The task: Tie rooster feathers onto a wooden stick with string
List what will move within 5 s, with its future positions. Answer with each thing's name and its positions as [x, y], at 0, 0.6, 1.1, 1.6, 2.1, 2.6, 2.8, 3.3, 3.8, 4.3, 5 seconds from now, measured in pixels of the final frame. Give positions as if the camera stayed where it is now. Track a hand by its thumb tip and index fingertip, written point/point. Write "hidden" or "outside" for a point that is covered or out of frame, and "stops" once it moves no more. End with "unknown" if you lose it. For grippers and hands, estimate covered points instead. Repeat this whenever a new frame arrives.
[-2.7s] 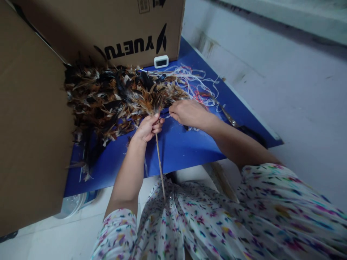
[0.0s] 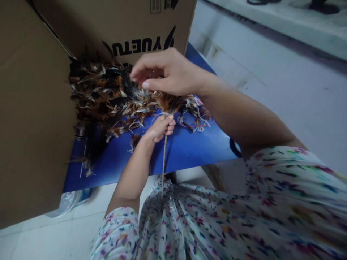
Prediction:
wooden stick with feather bunch: [168, 113] [169, 110] [172, 110] [174, 111] [177, 113] [173, 114] [172, 114] [174, 114] [171, 114] [167, 114] [164, 109]
white binding string: [165, 113] [171, 113] [175, 116] [181, 119] [183, 120] [183, 121] [182, 122] [185, 124] [171, 121] [167, 112] [172, 104]
left hand: [179, 114]/[169, 121] [179, 113]/[172, 120] [180, 114]/[176, 119] [180, 116]/[177, 121] [182, 120]/[181, 124] [183, 116]/[173, 125] [183, 115]/[171, 124] [185, 117]/[174, 124] unknown
right hand: [147, 88]/[136, 86] [174, 119]/[171, 119] unknown

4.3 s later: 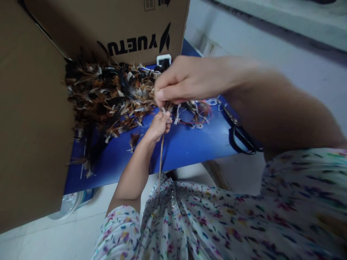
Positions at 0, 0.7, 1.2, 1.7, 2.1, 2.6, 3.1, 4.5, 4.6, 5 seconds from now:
white binding string: [164, 110] [169, 102] [166, 108] [168, 111] [171, 112] [170, 116] [170, 116] [177, 114] stops
loose brown feather: hidden hidden hidden hidden hidden hidden hidden [180, 112] [181, 112] [198, 98]
right hand: [162, 99]/[166, 109] [192, 108]/[189, 107] [164, 107]/[168, 111] [165, 104]/[171, 110] [174, 103]/[179, 108] [171, 116]/[174, 116] [170, 118]/[174, 120] [190, 98]/[192, 106] [194, 95]/[195, 104] [214, 83]/[211, 94]

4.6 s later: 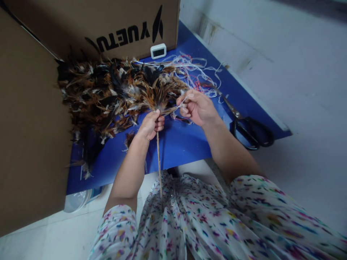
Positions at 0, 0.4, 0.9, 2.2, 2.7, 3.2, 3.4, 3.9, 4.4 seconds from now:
loose brown feather: [173, 109] [192, 92] [206, 86] stops
left hand: [161, 109]/[157, 116] [160, 110]/[157, 116] [160, 110]/[157, 116] [162, 110]/[162, 116] [163, 111]/[163, 117] [164, 110]/[162, 118] [163, 111]/[163, 117] [166, 110]/[164, 117] [166, 115]/[164, 120]
right hand: [185, 90]/[189, 99] [209, 74]/[206, 87] [189, 102]/[193, 105] [165, 117]/[163, 118] [167, 115]/[166, 116] stops

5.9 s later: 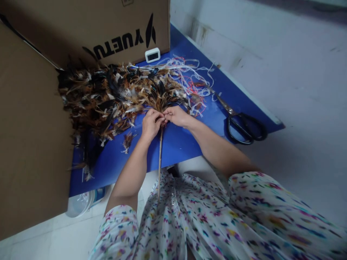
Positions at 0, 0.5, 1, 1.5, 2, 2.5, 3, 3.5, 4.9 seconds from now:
right hand: [165, 118]/[163, 118] [164, 116]/[162, 118] [169, 114]/[161, 112] [171, 116]/[162, 113] [164, 114]/[158, 112] [169, 111]/[163, 110] [166, 116]/[164, 118] [163, 116]/[163, 117] [163, 116]/[161, 113]

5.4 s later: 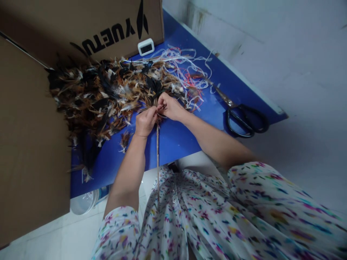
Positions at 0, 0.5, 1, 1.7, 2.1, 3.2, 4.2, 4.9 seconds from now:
right hand: [158, 112]/[160, 105] [159, 111]/[156, 111] [159, 110]/[155, 112] [159, 111]/[155, 111] [160, 112]/[155, 112] [160, 112]/[159, 111] [163, 111]/[158, 111] [160, 110]/[156, 112]

